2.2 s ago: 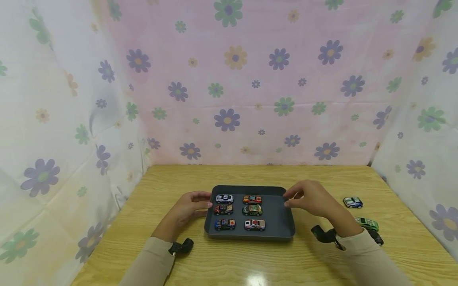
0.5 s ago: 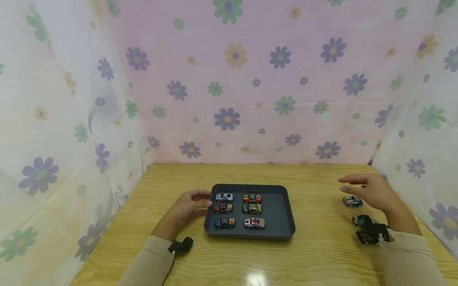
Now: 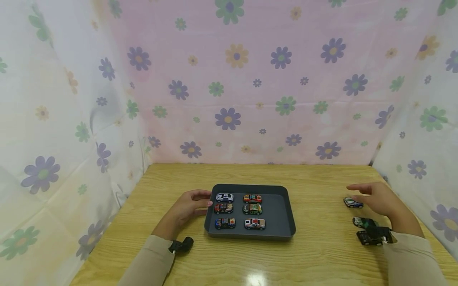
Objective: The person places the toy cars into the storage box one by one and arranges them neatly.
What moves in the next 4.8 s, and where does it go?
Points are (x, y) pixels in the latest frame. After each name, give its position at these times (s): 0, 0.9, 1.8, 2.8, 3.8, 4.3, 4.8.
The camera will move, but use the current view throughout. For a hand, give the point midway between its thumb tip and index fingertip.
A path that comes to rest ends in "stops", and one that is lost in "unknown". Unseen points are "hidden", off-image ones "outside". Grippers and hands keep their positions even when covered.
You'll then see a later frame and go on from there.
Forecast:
blue, white and green toy car: (354, 203) (352, 202) (346, 202) (324, 182) (299, 178) (285, 184) (278, 191)
right hand: (344, 192) (350, 199) (342, 198) (321, 179) (297, 176) (283, 181) (274, 187)

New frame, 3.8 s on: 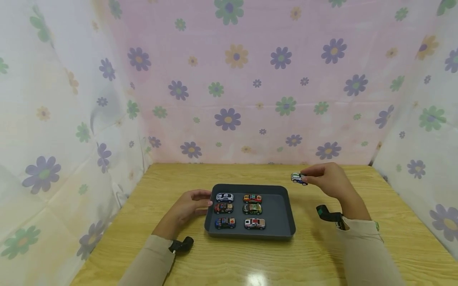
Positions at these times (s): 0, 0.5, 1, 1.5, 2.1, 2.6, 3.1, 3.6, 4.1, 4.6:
blue, white and green toy car: (299, 179) (285, 184) (278, 191) (276, 196) (278, 201) stops
right hand: (297, 176) (283, 181) (274, 188) (272, 192) (273, 197) (274, 199) (274, 198) (274, 194) (287, 189) (302, 193)

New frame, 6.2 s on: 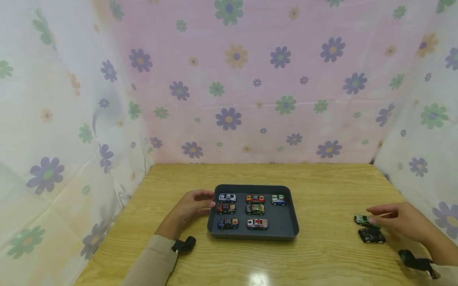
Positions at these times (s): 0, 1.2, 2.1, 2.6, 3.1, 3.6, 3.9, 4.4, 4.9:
green toy car: (367, 222) (362, 220) (346, 217) (338, 215) (331, 208) (319, 202) (313, 199) (300, 196) (289, 195)
right hand: (363, 214) (360, 218) (343, 215) (335, 213) (327, 208) (316, 201) (309, 199) (297, 194) (286, 193)

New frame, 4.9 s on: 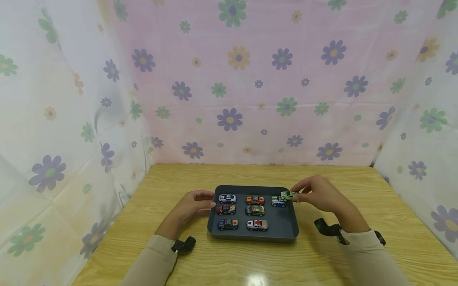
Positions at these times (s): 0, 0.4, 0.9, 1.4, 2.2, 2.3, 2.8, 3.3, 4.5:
green toy car: (289, 196) (283, 199) (281, 206) (281, 211) stops
right hand: (287, 195) (282, 198) (277, 204) (275, 209) (276, 213) (276, 213) (282, 206) (310, 205) (365, 232)

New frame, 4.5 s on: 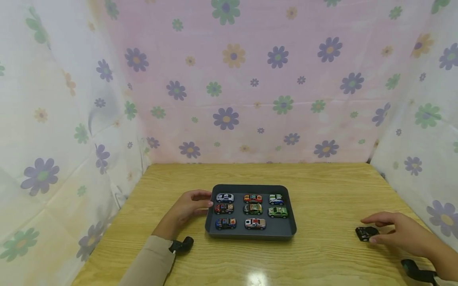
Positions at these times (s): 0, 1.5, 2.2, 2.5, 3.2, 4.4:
black toy car: (368, 234) (345, 231) (333, 230) (330, 229) (320, 214) (298, 197)
right hand: (361, 229) (341, 231) (328, 230) (326, 229) (316, 213) (296, 197)

